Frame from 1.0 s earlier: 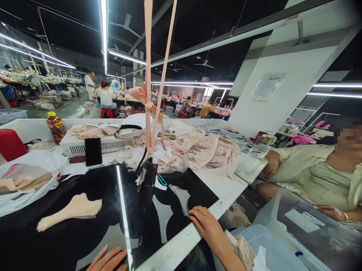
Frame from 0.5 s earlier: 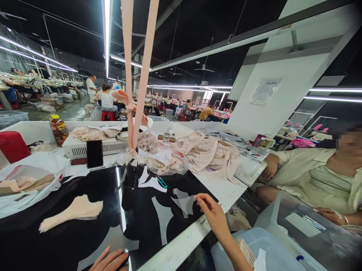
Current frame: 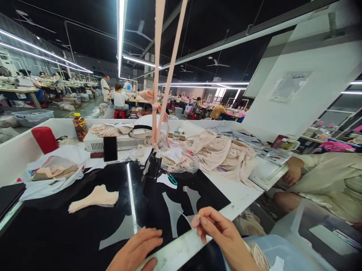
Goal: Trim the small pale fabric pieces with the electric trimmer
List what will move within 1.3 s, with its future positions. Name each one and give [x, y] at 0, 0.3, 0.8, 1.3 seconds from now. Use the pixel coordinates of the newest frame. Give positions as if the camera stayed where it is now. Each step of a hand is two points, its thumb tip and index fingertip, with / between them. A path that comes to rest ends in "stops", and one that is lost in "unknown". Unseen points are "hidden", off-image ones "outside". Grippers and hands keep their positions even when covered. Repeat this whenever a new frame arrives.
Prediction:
translucent pale fabric piece: [189, 220] [179, 246] [175, 251] [176, 254]
left hand: [156, 255]/[166, 236] [180, 258]/[178, 249] [175, 261]/[170, 262] [166, 262]/[160, 260]
right hand: [201, 216]/[194, 225] [186, 237]/[183, 249] [183, 245]/[176, 251] [190, 236]/[187, 248]

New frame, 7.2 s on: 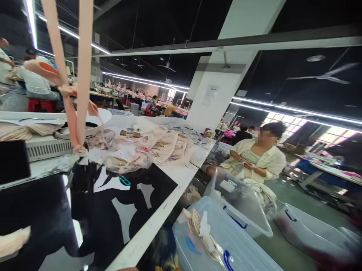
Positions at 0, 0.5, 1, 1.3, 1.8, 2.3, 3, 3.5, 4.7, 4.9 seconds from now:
translucent pale fabric piece: hidden hidden outside outside [61, 270] outside outside outside [61, 262] [64, 260]

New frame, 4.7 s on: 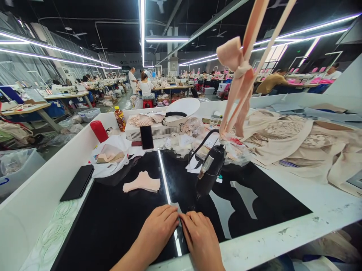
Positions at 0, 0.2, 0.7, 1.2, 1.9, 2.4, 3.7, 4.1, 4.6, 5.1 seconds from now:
black electric trimmer: [210, 170] [210, 170] [210, 170] [201, 170] [199, 182] [200, 180] [196, 179] [199, 177] [238, 197] [237, 200]
translucent pale fabric piece: [177, 211] [178, 210] [183, 222] [187, 228] [187, 227] [186, 227] [186, 226] [186, 227] [183, 221] [184, 221]
left hand: [177, 219]/[181, 215] [177, 219]/[181, 214] [186, 228]/[184, 221] [193, 238]/[186, 228] [195, 241]/[187, 226] [189, 239]/[187, 226] [189, 238]/[187, 225] [187, 237]/[187, 224] [186, 233]/[186, 220] [187, 233]/[187, 220]
right hand: [186, 221]/[181, 217] [186, 220]/[181, 217] [204, 205]/[209, 194] [188, 174]/[198, 167] [186, 184]/[200, 174] [186, 184]/[198, 174] [180, 182]/[192, 177] [182, 182]/[195, 176] [213, 198]/[230, 184] [211, 200]/[226, 190]

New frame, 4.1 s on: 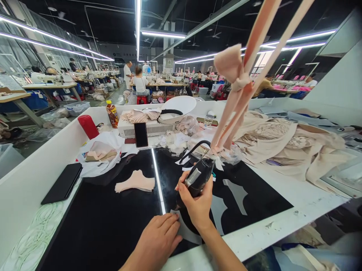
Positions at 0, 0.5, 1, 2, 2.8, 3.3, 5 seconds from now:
black electric trimmer: [197, 178] [234, 196] [231, 198] [231, 197] [232, 197] [230, 196] [205, 192]
translucent pale fabric piece: [181, 227] [178, 221] [179, 221] [171, 216] [170, 215] [170, 215] hidden
left hand: [182, 237]/[182, 223] [181, 233]/[181, 219] [182, 233]/[182, 220] [200, 252]/[198, 232] [196, 251]/[197, 230] [195, 252]/[196, 230] unknown
right hand: [178, 182]/[192, 176] [210, 198]/[227, 184] [208, 200]/[223, 190] [208, 199]/[224, 188] [210, 198]/[226, 186] [208, 198]/[224, 184] [191, 198]/[210, 180]

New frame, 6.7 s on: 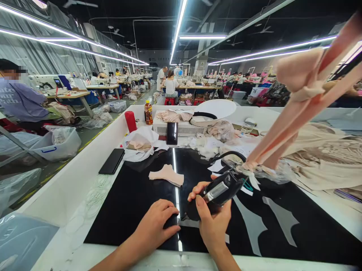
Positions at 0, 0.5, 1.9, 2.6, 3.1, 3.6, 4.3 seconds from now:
black electric trimmer: [219, 193] [214, 192] [247, 197] [233, 191] [232, 191] [231, 198] [220, 207]
left hand: [175, 227]/[180, 214] [172, 215]/[179, 212] [184, 221]/[193, 216] [191, 251]/[200, 213] [190, 254]/[199, 213] [189, 256]/[201, 212] [188, 256]/[203, 210]
right hand: [196, 193]/[212, 178] [192, 190]/[206, 179] [223, 193]/[238, 182] [209, 188]/[226, 178] [209, 190]/[225, 178] [208, 195]/[223, 184] [199, 205]/[213, 189]

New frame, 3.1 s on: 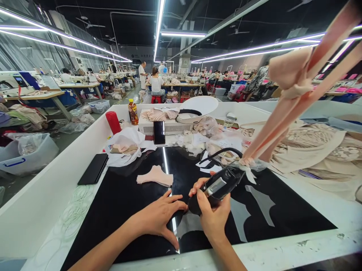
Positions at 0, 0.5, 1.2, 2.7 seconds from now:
black electric trimmer: [219, 187] [218, 194] [208, 205] [229, 198]
left hand: [183, 257]/[190, 211] [183, 259]/[191, 210] [181, 259]/[194, 208] [172, 214]/[177, 211]
right hand: [197, 189]/[211, 175] [196, 195]/[209, 181] [188, 207]/[201, 188] [208, 203]/[220, 191]

